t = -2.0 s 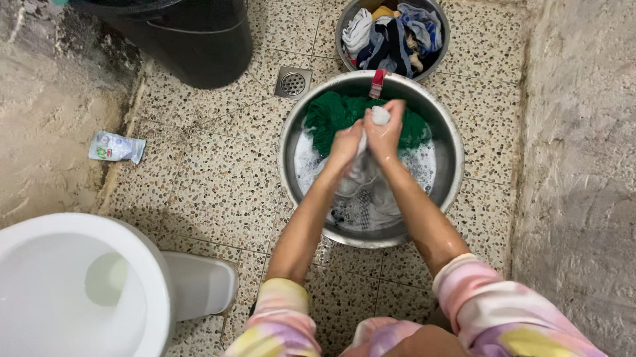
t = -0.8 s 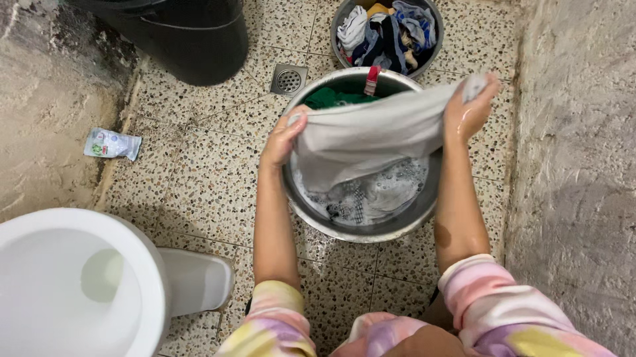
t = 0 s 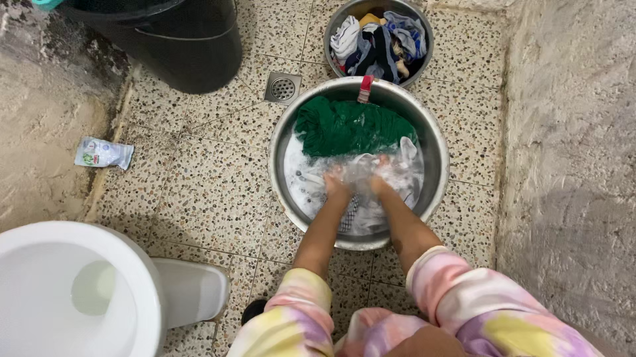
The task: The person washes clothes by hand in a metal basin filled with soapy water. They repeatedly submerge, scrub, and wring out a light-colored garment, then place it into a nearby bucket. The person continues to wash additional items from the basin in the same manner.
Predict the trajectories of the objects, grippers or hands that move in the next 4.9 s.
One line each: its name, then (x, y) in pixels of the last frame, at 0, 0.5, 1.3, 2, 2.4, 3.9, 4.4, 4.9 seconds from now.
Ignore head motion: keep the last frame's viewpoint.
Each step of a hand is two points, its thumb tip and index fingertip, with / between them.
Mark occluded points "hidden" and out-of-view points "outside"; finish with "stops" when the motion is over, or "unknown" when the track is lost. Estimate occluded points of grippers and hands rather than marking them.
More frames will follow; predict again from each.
light gray garment: (364, 175) (359, 145) (341, 150) (344, 156) (349, 167) (385, 171) (383, 176) (340, 141)
left hand: (353, 182)/(348, 165) (359, 114)/(364, 118) (304, 130)/(335, 118) (344, 128)/(347, 135) (352, 130)/(351, 134) (345, 181)/(353, 171) (352, 174)/(350, 175) (297, 118)/(317, 115)
right hand: (360, 174)/(376, 162) (355, 157)/(380, 131) (357, 133)/(355, 117) (354, 127)/(355, 131) (362, 130)/(358, 126) (353, 162)/(353, 149) (349, 161)/(358, 150) (388, 138)/(371, 114)

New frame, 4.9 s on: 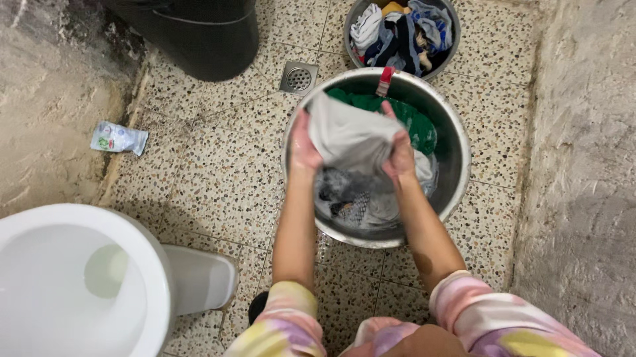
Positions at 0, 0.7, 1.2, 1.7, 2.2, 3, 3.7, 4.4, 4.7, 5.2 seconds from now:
light gray garment: (353, 139) (373, 157) (370, 156) (388, 132) (375, 167) (375, 184) (370, 172) (374, 159) (399, 107) (412, 106)
left hand: (310, 114)/(330, 112) (356, 126)/(363, 137) (358, 134)/(351, 123) (324, 134)/(330, 127) (359, 166)/(373, 147) (366, 152)/(369, 149) (358, 133)/(363, 140) (372, 136)/(365, 118) (382, 156)/(387, 147) (364, 151)/(366, 159)
right hand: (402, 137)/(385, 111) (370, 122)/(379, 119) (360, 120)/(363, 120) (461, 72)/(461, 72) (383, 154)/(384, 144) (370, 159)/(386, 136) (367, 131)/(371, 134) (360, 119)/(358, 118) (417, 37)/(413, 29) (487, 17)/(507, 2)

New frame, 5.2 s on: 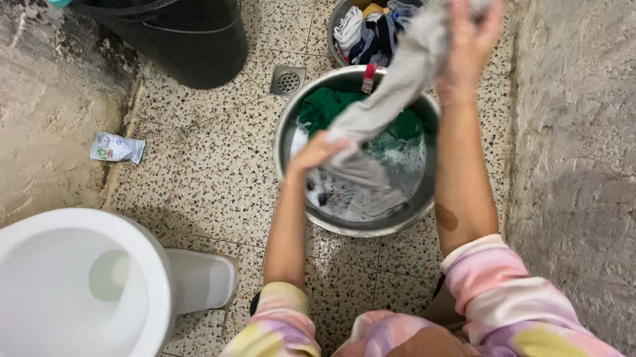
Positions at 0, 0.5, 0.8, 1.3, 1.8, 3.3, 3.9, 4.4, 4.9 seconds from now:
light gray garment: (393, 94) (364, 171) (365, 165) (369, 162) (346, 124) (343, 136) (348, 129) (342, 134) (348, 138)
left hand: (351, 142)/(354, 149) (342, 150)/(336, 142) (352, 172)/(344, 167) (357, 172)/(350, 177) (311, 92)/(323, 74) (327, 158)/(322, 157) (345, 106)/(349, 106) (304, 117)/(335, 110) (342, 125)/(347, 126)
right hand: (456, 4)/outside (402, 135)/(407, 126) (372, 144)/(386, 124) (366, 143)/(385, 125) (363, 136)/(370, 115) (390, 151)/(391, 158) (359, 136)/(363, 106) (354, 126)/(353, 91) (348, 121)/(351, 125)

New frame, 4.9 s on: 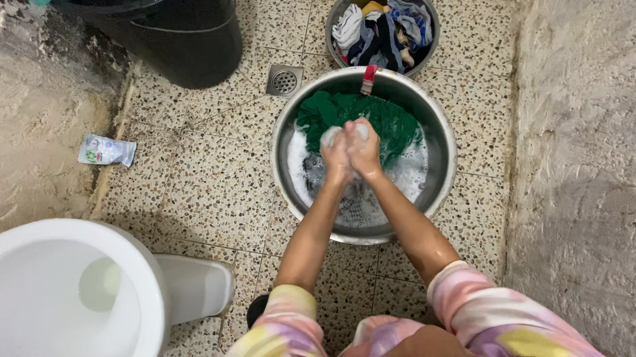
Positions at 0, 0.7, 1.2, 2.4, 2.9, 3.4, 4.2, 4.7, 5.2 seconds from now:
light gray garment: (348, 144) (350, 145) (359, 128) (352, 157) (352, 159) (348, 137) (359, 166) (354, 137) (332, 151)
left hand: (342, 131)/(346, 131) (316, 131)/(325, 133) (341, 125)/(350, 113) (353, 173)/(347, 166) (358, 169)/(351, 169) (303, 95)/(324, 99) (348, 118)/(357, 129) (349, 157)/(350, 150) (296, 137)/(328, 122)
right hand: (349, 127)/(351, 131) (392, 116)/(401, 111) (365, 138)/(359, 133) (354, 161)/(367, 132) (352, 154)/(370, 128) (396, 133)/(384, 107) (356, 116)/(352, 101) (353, 76)/(352, 75) (345, 130)/(362, 91)

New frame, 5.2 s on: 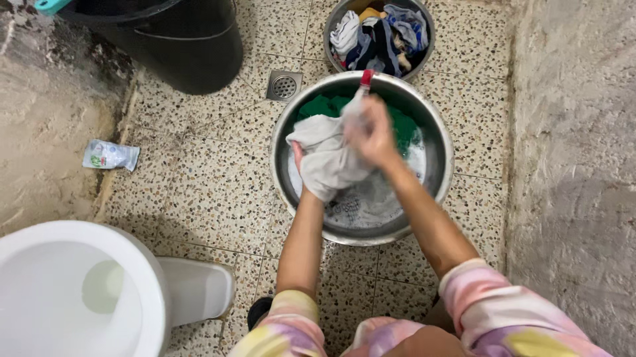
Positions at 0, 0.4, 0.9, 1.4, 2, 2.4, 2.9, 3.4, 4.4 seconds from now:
light gray garment: (331, 154) (342, 150) (353, 153) (368, 141) (356, 165) (353, 172) (346, 165) (347, 154) (343, 153)
left hand: (295, 141)/(327, 126) (336, 136)/(340, 128) (344, 130)/(344, 136) (280, 123)/(282, 120) (348, 175)/(347, 166) (346, 185)/(342, 182) (352, 139)/(356, 141) (337, 130)/(344, 130) (319, 110)/(331, 120)
right hand: (342, 132)/(359, 95) (335, 143)/(348, 129) (371, 126)/(365, 119) (461, 99)/(463, 93) (351, 164)/(354, 150) (351, 172)/(368, 140) (352, 144)/(348, 127) (359, 123)/(354, 128) (368, 127)/(355, 130)

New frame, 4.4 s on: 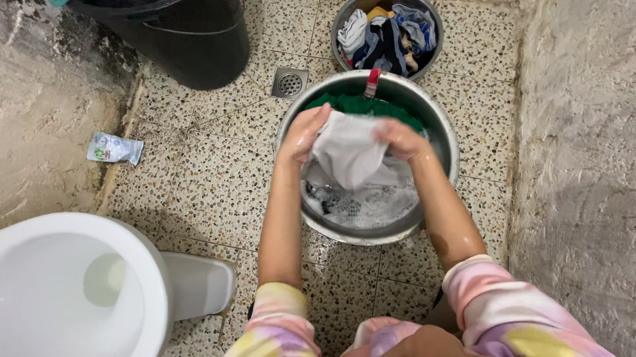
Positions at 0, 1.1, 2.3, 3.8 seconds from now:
light gray garment: (350, 151) (358, 148) (423, 82) (362, 170)
left hand: (327, 107)/(339, 117) (344, 129)/(361, 131) (371, 173)/(373, 169) (360, 158)/(354, 161)
right hand: (375, 126)/(362, 128) (342, 144)/(354, 132) (478, 24)/(470, 12) (362, 158)/(384, 135)

